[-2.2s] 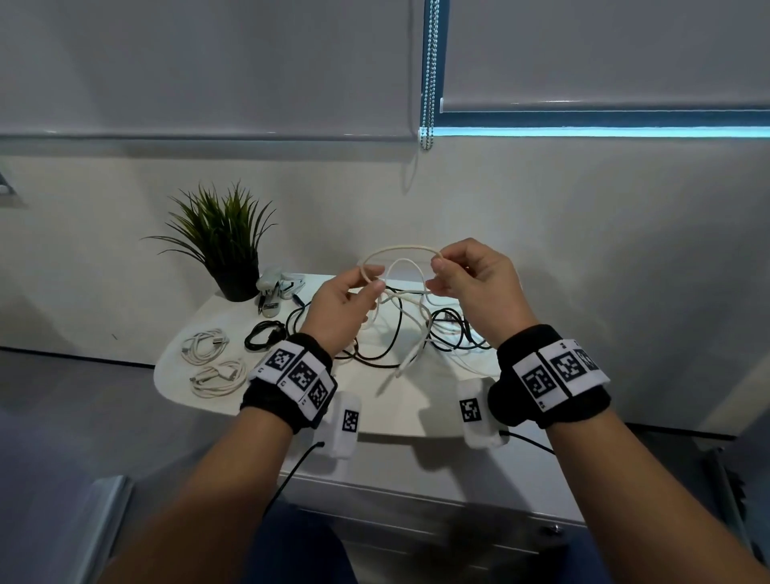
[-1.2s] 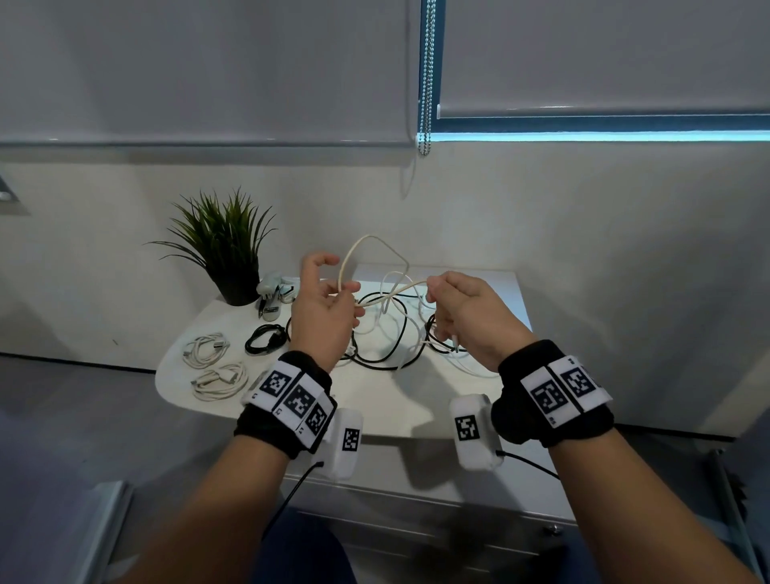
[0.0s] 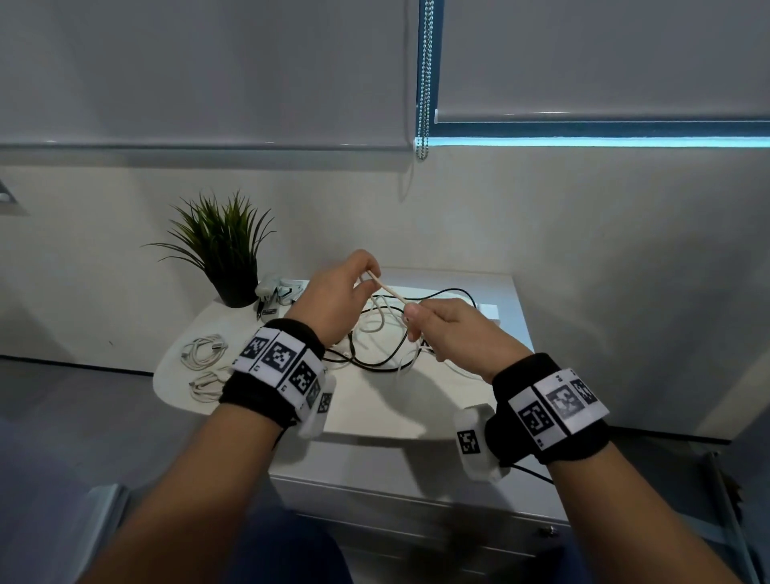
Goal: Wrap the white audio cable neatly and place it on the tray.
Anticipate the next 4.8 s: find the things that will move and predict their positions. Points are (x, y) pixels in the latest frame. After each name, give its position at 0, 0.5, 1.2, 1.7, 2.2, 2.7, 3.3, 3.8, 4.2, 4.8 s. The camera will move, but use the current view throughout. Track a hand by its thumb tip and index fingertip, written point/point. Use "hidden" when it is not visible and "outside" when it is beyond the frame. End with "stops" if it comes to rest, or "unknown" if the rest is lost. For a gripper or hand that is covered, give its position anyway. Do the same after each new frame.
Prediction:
cream-white audio cable: (387, 296) (442, 310) (393, 278) (431, 259) (441, 300) (400, 268) (440, 261) (415, 294) (392, 310) (402, 309)
left hand: (377, 277)/(378, 275) (406, 354)/(399, 358) (380, 262)/(380, 264) (393, 320)/(396, 322) (400, 340)/(405, 344) (376, 254)/(375, 258) (407, 355)/(423, 351) (400, 315)/(403, 324) (377, 284)/(392, 313) (373, 284)/(388, 303)
right hand: (405, 299)/(412, 336) (460, 252)/(448, 263) (420, 277)/(411, 303) (459, 241)/(447, 262) (453, 245)/(437, 250) (408, 276)/(412, 316) (462, 235)/(449, 254) (409, 298)/(416, 320) (409, 283)/(399, 308) (413, 294)/(406, 299)

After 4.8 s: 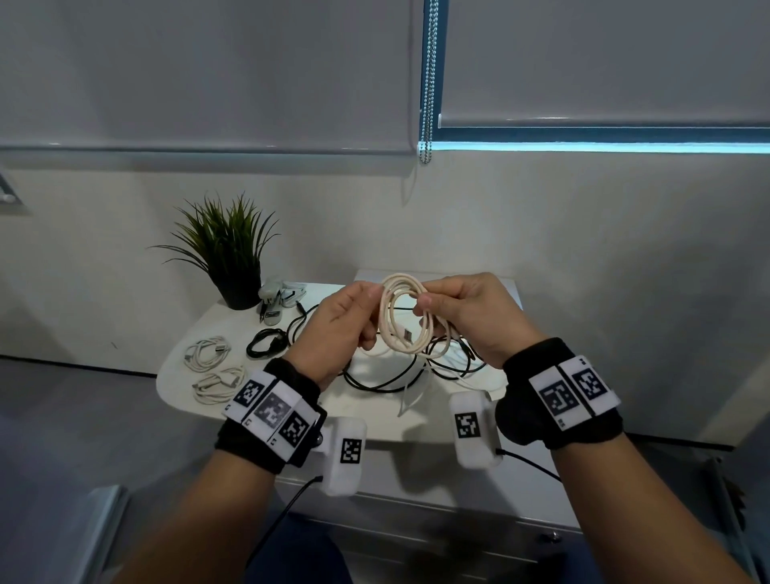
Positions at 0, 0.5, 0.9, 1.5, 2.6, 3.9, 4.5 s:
cream-white audio cable: (405, 313) (398, 316) (397, 314) (407, 311) (414, 315) (404, 295) (394, 297)
left hand: (377, 288)/(391, 307) (370, 289)/(383, 291) (374, 285)/(381, 288) (393, 294)/(396, 306) (401, 347)/(401, 346) (389, 303)/(394, 295) (375, 294)/(385, 296)
right hand: (416, 298)/(410, 303) (411, 301)/(399, 302) (407, 296)/(392, 291) (418, 297)/(405, 294) (424, 290)/(407, 283) (422, 282)/(412, 270) (413, 285)/(395, 270)

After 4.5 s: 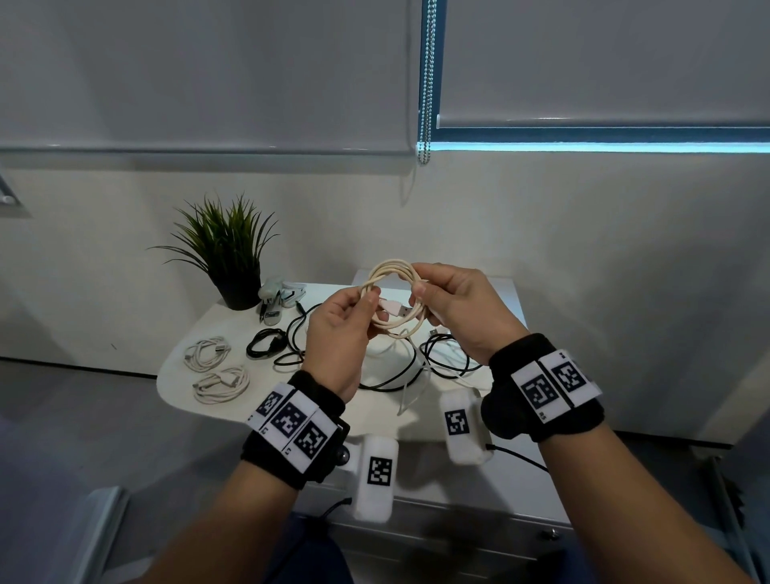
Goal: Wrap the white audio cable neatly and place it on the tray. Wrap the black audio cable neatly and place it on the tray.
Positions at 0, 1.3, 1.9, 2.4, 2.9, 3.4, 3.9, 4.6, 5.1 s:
cream-white audio cable: (393, 296) (396, 296) (316, 358) (258, 401) (266, 378) (271, 364) stops
black audio cable: (302, 313) (302, 313) (302, 313) (302, 313) (348, 315) (330, 260) (361, 286) (354, 299) (385, 260)
thin white cable: hidden hidden (413, 349) (413, 349) (413, 349) (312, 296) (372, 321) (421, 403) (421, 403)
left hand: (374, 293)/(384, 295) (403, 317)/(367, 276) (305, 357)/(313, 352) (275, 402)/(259, 394) (273, 383)/(265, 376) (278, 337)/(270, 321) (358, 317)/(359, 314) (339, 280)/(340, 269) (370, 312)/(375, 318)
right hand: (412, 284)/(394, 269) (414, 296)/(408, 291) (346, 343)/(349, 346) (298, 374)/(286, 383) (331, 353)/(335, 359) (368, 254)/(355, 260) (384, 263)/(374, 257) (367, 336)/(371, 342) (418, 270)/(401, 272)

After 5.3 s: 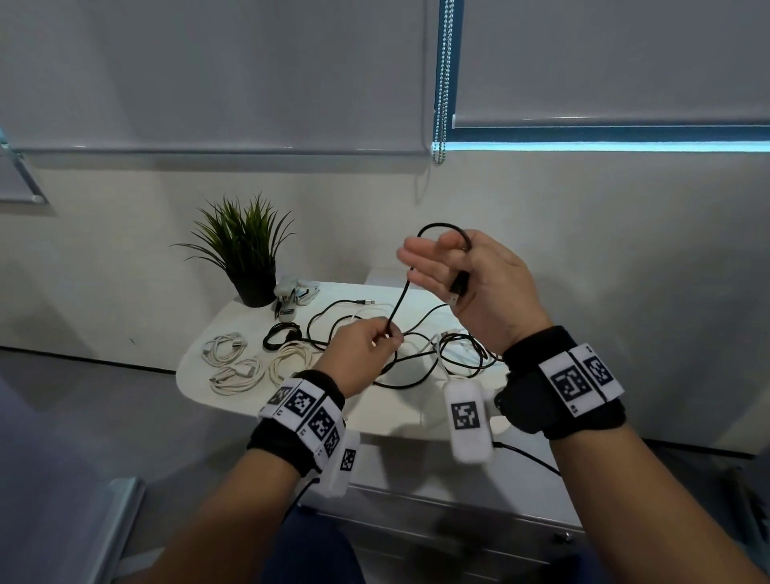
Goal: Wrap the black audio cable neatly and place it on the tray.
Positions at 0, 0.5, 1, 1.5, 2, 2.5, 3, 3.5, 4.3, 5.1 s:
black audio cable: (427, 235) (428, 299) (400, 294) (441, 268) (400, 288) (401, 283) (372, 259) (371, 274) (485, 221) (524, 229)
thin white cable: (436, 367) (436, 367) (436, 367) (436, 367) (436, 367) (436, 367) (436, 367) (436, 367) (453, 420) (430, 356)
left hand: (398, 336)/(401, 345) (396, 320)/(401, 321) (386, 293)/(390, 295) (387, 326)/(395, 320) (355, 276)/(380, 277) (360, 281)/(384, 267) (312, 261)/(331, 269) (327, 251)/(344, 256) (461, 434)/(446, 381) (407, 359)/(407, 371)
right hand: (442, 264)/(439, 243) (447, 293)/(422, 286) (419, 289)/(419, 318) (467, 232)/(455, 232) (415, 281)/(413, 292) (422, 259)/(417, 287) (442, 247)/(436, 267) (396, 311)/(400, 324) (455, 231)/(446, 242) (487, 236)/(480, 254)

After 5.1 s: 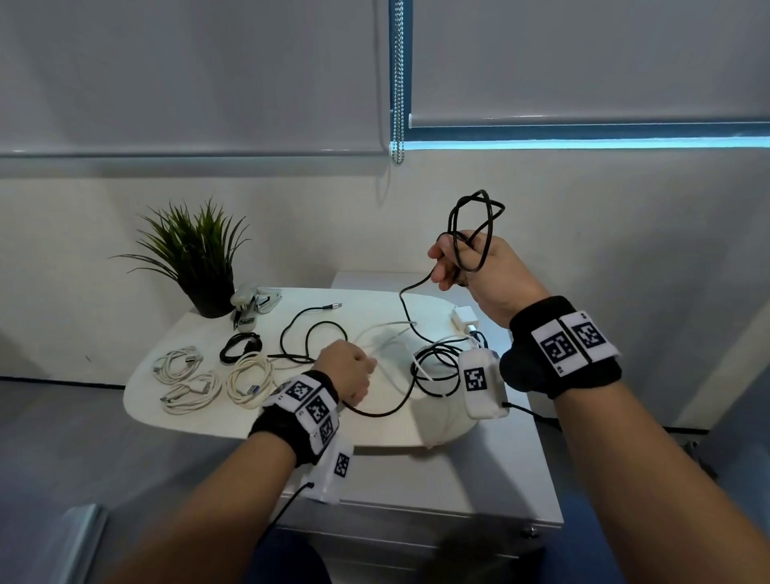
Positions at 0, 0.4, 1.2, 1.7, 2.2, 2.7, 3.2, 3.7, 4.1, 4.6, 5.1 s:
black audio cable: (472, 231) (473, 228) (447, 279) (448, 300) (467, 298) (463, 302) (468, 259) (487, 215) (505, 186) (535, 188) (502, 207)
thin white cable: (391, 361) (341, 354) (347, 414) (400, 449) (404, 446) (419, 320) (347, 264) (392, 318) stops
long black cable with metal plug: (431, 367) (431, 367) (431, 367) (431, 367) (431, 367) (431, 367) (431, 367) (431, 367) (431, 367) (378, 348) (370, 347)
left hand: (371, 365)/(370, 377) (310, 299)/(319, 321) (354, 387)/(355, 384) (406, 538)/(396, 486) (391, 493)/(389, 495) (403, 287)/(399, 286) (297, 232)/(290, 230) (305, 306)/(292, 273) (432, 335)/(434, 332) (367, 337)/(367, 343) (363, 285)/(353, 264)
right hand: (440, 237)/(434, 256) (445, 245)/(436, 263) (425, 292)/(418, 303) (423, 314)/(418, 323) (439, 311)/(433, 321) (446, 317)/(446, 334) (446, 260)/(440, 276) (450, 203)/(435, 220) (459, 175)/(440, 192) (490, 175)/(468, 194) (457, 204)/(442, 225)

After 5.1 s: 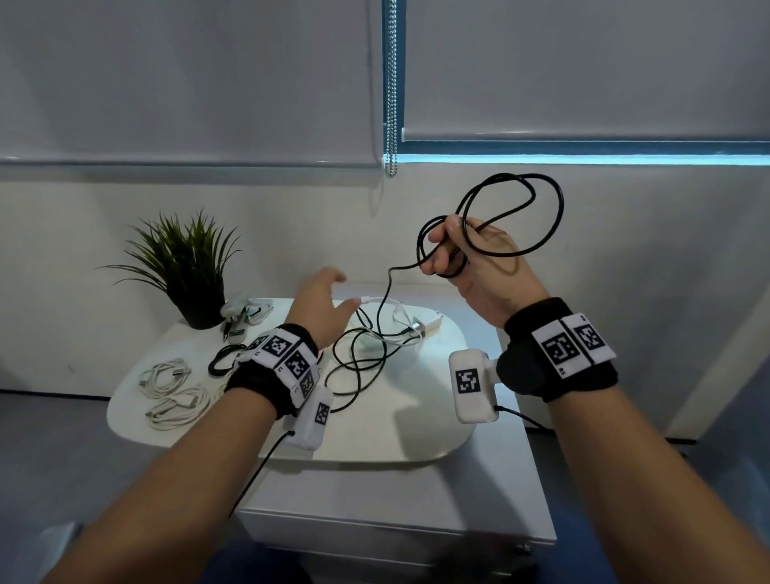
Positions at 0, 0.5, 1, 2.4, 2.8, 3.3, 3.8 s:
black audio cable: (493, 223) (447, 227) (415, 244) (410, 285) (426, 280) (412, 280) (420, 283)
left hand: (356, 298)/(345, 276) (365, 271)/(373, 272) (338, 295)/(346, 289) (373, 272)/(383, 275) (372, 288)/(380, 291) (400, 279)/(421, 264) (391, 285)/(408, 278)
right hand: (449, 219)/(434, 239) (435, 258)/(425, 268) (456, 241)/(432, 262) (427, 259)/(426, 282) (451, 238)/(443, 271) (424, 265)/(400, 270) (440, 243)/(437, 273)

